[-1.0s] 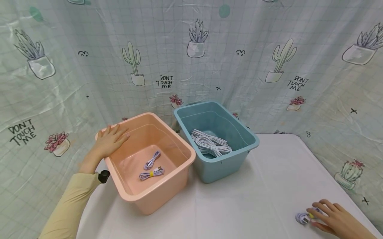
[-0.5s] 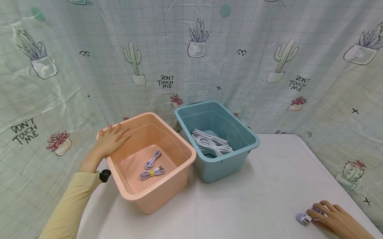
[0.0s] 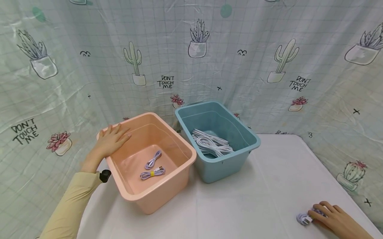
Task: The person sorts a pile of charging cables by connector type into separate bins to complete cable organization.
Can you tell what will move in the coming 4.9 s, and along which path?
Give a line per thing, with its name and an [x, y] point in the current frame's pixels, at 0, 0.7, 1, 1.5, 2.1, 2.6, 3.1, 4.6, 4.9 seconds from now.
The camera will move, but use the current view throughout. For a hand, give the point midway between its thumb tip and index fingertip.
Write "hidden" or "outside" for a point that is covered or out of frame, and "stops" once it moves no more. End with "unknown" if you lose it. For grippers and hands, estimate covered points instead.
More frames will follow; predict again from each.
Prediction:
bundled lavender USB cable with yellow tie: [311, 216] [297, 198] [289, 188] [275, 172] [254, 151] [230, 141] [206, 135] [150, 138] [145, 140]
right hand: [313, 232] [300, 202] [293, 192] [278, 176] [257, 154] [231, 143] [208, 137] [154, 136] [148, 138]

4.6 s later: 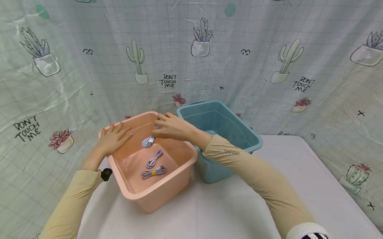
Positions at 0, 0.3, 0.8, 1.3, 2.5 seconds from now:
bundled lavender USB cable with yellow tie: [152, 137] [147, 139] [147, 151] [161, 164] [161, 164]
right hand: [156, 136] [149, 137] [145, 138] [156, 135] unknown

